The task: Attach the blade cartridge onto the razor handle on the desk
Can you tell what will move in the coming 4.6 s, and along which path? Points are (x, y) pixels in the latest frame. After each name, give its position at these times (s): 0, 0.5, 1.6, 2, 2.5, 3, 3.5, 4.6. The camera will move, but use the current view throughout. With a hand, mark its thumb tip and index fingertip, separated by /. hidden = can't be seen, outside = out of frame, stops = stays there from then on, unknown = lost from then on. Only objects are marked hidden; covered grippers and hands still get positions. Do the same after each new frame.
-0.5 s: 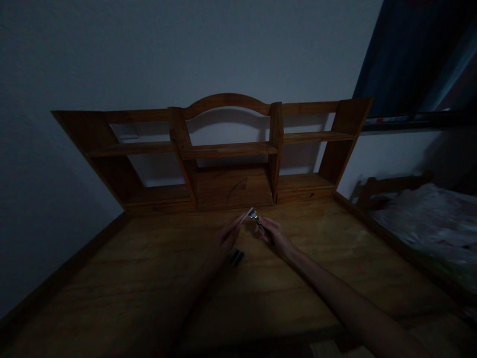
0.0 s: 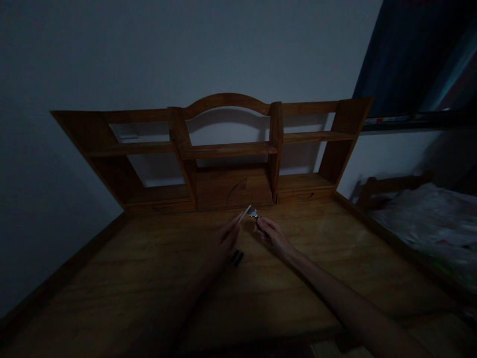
left hand: (239, 227)/(241, 216) (243, 229)/(241, 224) (242, 229)/(242, 229) (232, 223)/(238, 220) (235, 224)/(241, 225) stops
right hand: (260, 220)/(256, 231) (249, 233)/(246, 238) (248, 234)/(247, 239) (255, 224)/(252, 237) (257, 222)/(255, 236) (257, 222)/(256, 236) (259, 220)/(257, 236) (256, 225)/(253, 216)

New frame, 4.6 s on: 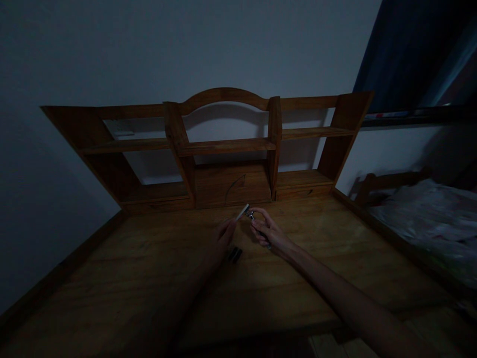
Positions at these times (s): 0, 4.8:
white toothbrush: (238, 218) (246, 225)
left hand: (235, 222)/(242, 221) (242, 229)/(244, 231)
right hand: (254, 222)/(251, 212) (260, 223)/(265, 234)

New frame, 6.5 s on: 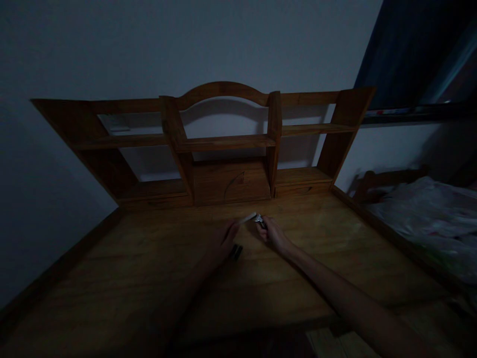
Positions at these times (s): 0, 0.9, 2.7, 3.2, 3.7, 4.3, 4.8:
white toothbrush: (243, 222) (229, 221) (224, 230) stops
black and silver razor handle: (262, 223) (274, 216) (264, 215) (264, 217) (263, 217) (259, 220) (251, 220)
dark blade cartridge: (234, 251) (234, 251) hidden hidden hidden (238, 216) (234, 213)
left hand: (238, 225)/(241, 224) (227, 223)/(231, 222) (235, 262)/(240, 257) (236, 257)/(239, 251) (237, 253)/(238, 252) (237, 214)/(238, 215) (236, 218)/(238, 215)
right hand: (260, 215)/(265, 231) (278, 203)/(275, 212) (262, 217)/(256, 210) (260, 217)/(255, 213) (260, 218)/(254, 213) (256, 221)/(250, 219) (248, 225)/(244, 218)

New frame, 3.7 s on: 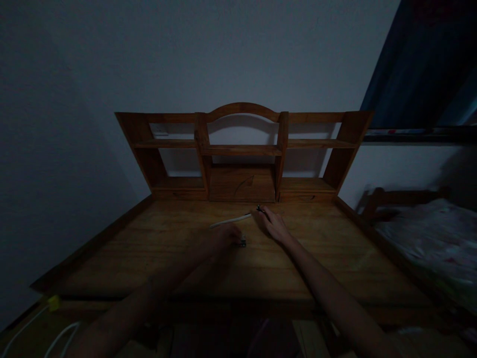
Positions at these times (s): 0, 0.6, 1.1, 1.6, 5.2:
black and silver razor handle: (265, 214) (261, 216) (256, 216) (256, 217) (268, 232)
dark blade cartridge: hidden (244, 211) (242, 208) (245, 210) (274, 204)
left hand: (239, 241)/(241, 240) (243, 208)/(244, 211) (242, 211)/(244, 210) (243, 212)/(246, 211) (274, 203)/(275, 207)
right hand: (262, 214)/(257, 210) (258, 216)/(254, 214) (251, 218)/(248, 213) (251, 217)/(247, 213) unknown

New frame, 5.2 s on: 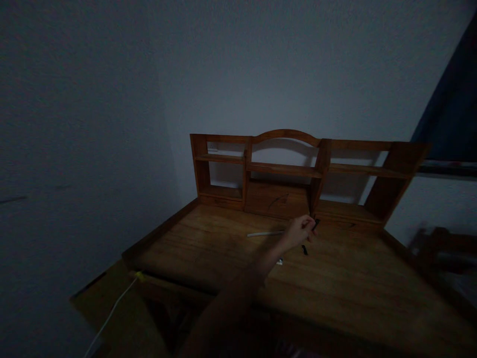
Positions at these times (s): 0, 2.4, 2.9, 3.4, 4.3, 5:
black and silver razor handle: (304, 249) (304, 249) (304, 249) (300, 231) (295, 238) (297, 237)
dark blade cartridge: (316, 224) (323, 227) (312, 225) (299, 225) (283, 226) (285, 226)

